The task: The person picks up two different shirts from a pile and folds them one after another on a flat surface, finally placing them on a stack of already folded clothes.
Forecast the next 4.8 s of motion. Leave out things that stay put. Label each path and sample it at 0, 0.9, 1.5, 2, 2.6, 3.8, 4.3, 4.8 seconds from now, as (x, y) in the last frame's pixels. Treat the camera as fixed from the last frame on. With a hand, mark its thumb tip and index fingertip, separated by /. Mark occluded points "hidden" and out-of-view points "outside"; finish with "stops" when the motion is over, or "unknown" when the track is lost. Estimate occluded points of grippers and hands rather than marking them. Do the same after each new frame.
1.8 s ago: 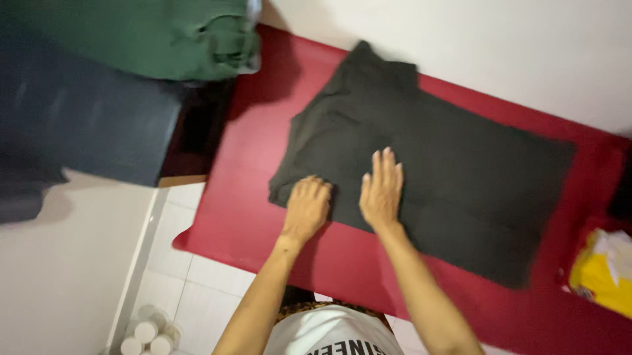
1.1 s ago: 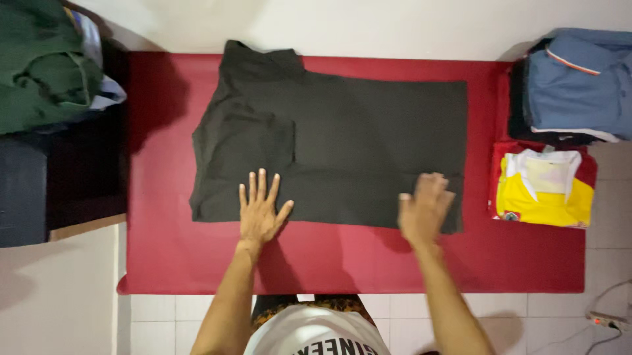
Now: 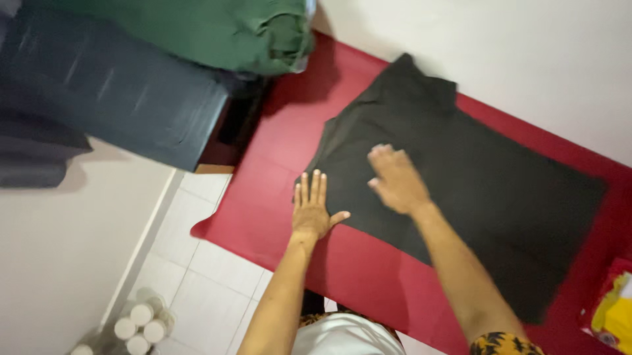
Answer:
dark gray T-shirt: (449, 192) (455, 186) (454, 188) (448, 184) (454, 190) (444, 189) (457, 206) (456, 213)
left hand: (349, 215)/(320, 174) (350, 215)/(324, 177) (384, 116)/(370, 109) (349, 146)/(351, 140) (330, 198)/(328, 192) (411, 90)/(425, 70) (392, 130)/(409, 117) (370, 160)/(384, 149)
right hand: (373, 186)/(374, 154) (403, 136)/(419, 114) (411, 153)/(422, 143) (400, 190)/(407, 184) (386, 221)/(387, 205) (572, 186)/(580, 157) (574, 231)/(580, 219) (560, 259)/(565, 251)

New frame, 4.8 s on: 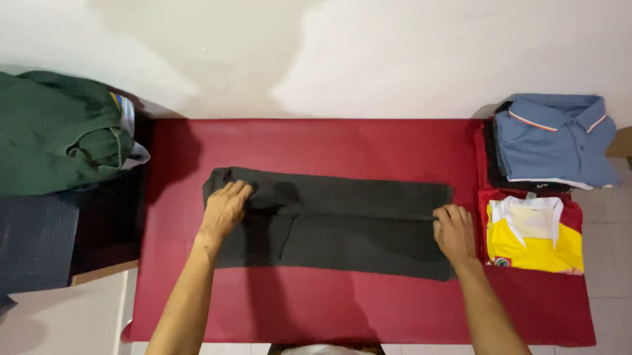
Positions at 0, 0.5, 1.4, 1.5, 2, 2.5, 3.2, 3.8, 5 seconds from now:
dark gray T-shirt: (331, 222) (318, 228) (319, 228) (316, 228) (316, 228) (316, 228) (319, 225) (316, 219) (317, 226)
left hand: (241, 206)/(247, 193) (235, 257)/(244, 234) (226, 185)/(208, 176) (262, 201)/(257, 185) (299, 221)/(288, 191) (259, 207)/(253, 185) (233, 250)/(213, 235) (235, 282)/(246, 271) (221, 277)/(223, 269)
right hand: (438, 223)/(436, 215) (426, 243)/(422, 230) (425, 206)/(438, 194) (377, 205)/(387, 189) (398, 214)/(415, 195) (378, 216)/(389, 195) (254, 233)/(261, 218) (276, 272)/(280, 259) (284, 265)/(277, 258)

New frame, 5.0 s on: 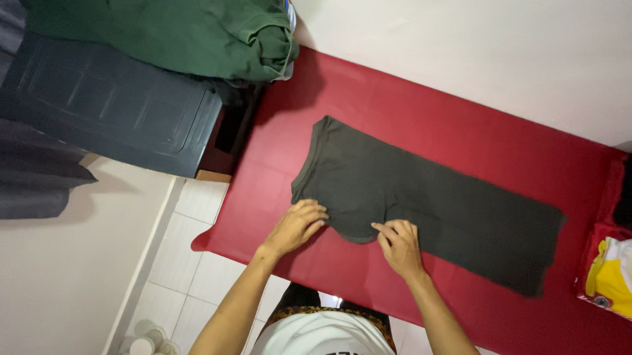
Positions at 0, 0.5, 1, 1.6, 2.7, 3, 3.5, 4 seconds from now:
dark gray T-shirt: (425, 207) (431, 206) (426, 214) (426, 214) (418, 216) (440, 218) (410, 201) (377, 189)
left hand: (322, 225)/(324, 217) (349, 143)/(342, 127) (355, 168)/(356, 144) (454, 201)/(458, 190) (541, 219)/(547, 209) (587, 223)/(589, 215) (462, 168)/(453, 161) (350, 139)/(360, 134)
right hand: (380, 234)/(375, 225) (398, 166)/(406, 154) (363, 181)/(377, 159) (515, 256)/(547, 260) (520, 261)/(521, 264) (562, 264)/(557, 266) (427, 217)/(440, 215) (332, 190)/(343, 180)

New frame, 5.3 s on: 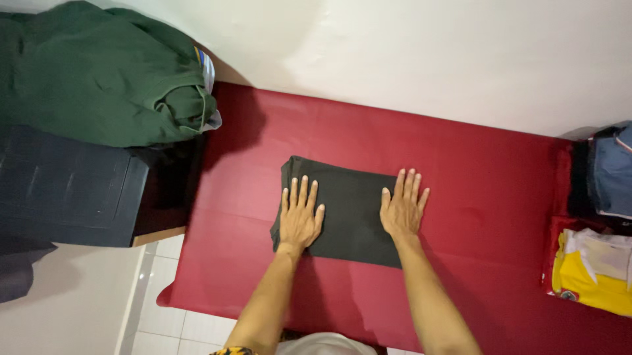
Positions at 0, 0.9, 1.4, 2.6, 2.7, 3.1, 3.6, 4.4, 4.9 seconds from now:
dark gray T-shirt: (348, 214) (343, 215) (363, 209) (352, 210) (353, 214) (349, 219) (386, 201) (372, 224) (370, 215)
left hand: (320, 206)/(312, 181) (413, 203)/(401, 200) (431, 189)/(418, 184) (362, 198)/(372, 179) (363, 193)/(370, 172) (361, 191)/(368, 166) (351, 184)/(365, 180) (342, 180)/(332, 176) (329, 219)/(314, 210)
right hand: (385, 188)/(405, 168) (395, 243)/(407, 239) (416, 232)/(427, 233) (329, 225)/(373, 203) (328, 230)/(378, 214) (361, 241)/(394, 225) (404, 240)/(416, 227) (420, 208)/(423, 204) (396, 242)/(410, 233)

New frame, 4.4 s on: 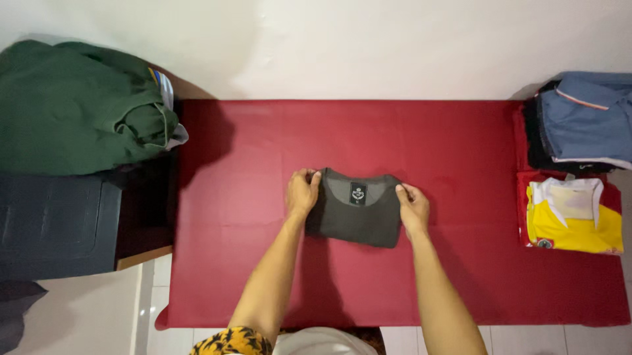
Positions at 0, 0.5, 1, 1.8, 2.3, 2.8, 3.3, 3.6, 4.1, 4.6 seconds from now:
dark gray T-shirt: (355, 210) (353, 202) (353, 209) (393, 217) (537, 236) (607, 226) (597, 213) stops
left hand: (319, 171)/(310, 168) (312, 210)/(297, 204) (313, 236)/(305, 221) (368, 227)/(364, 205) (511, 238)/(500, 207) (588, 231)/(568, 207) (607, 223)/(584, 197) (609, 234)/(589, 203) (557, 213)/(548, 181) (329, 259)/(293, 228)
right hand: (399, 187)/(402, 184) (381, 223)/(395, 213) (391, 243)/(398, 227) (424, 230)/(418, 215) (570, 257)/(570, 235) outside outside (615, 233)/(627, 209) (601, 221)/(629, 194) (403, 223)/(426, 179)

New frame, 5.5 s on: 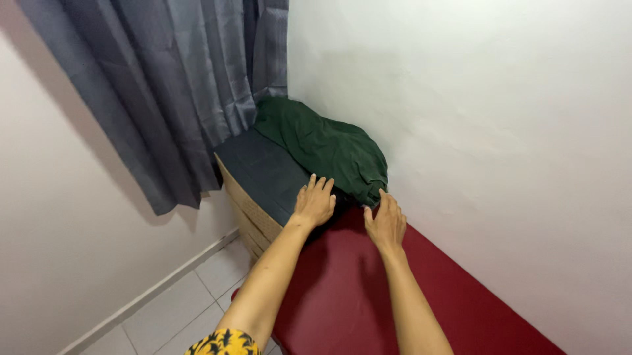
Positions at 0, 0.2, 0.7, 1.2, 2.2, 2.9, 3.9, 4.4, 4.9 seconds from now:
dark green shirt: (326, 146) (326, 146) (322, 140) (368, 141) (476, 349) outside outside outside outside
left hand: (333, 196)/(330, 178) (322, 185)/(327, 160) (313, 146)/(318, 138) (363, 99)/(364, 100) (503, 307)/(493, 306) (433, 353)/(442, 352) (536, 330)/(532, 320) outside outside
right hand: (367, 209)/(383, 190) (364, 201)/(380, 176) (376, 172)/(380, 169) (466, 184)/(465, 177) outside outside (507, 350)/(505, 349) outside outside

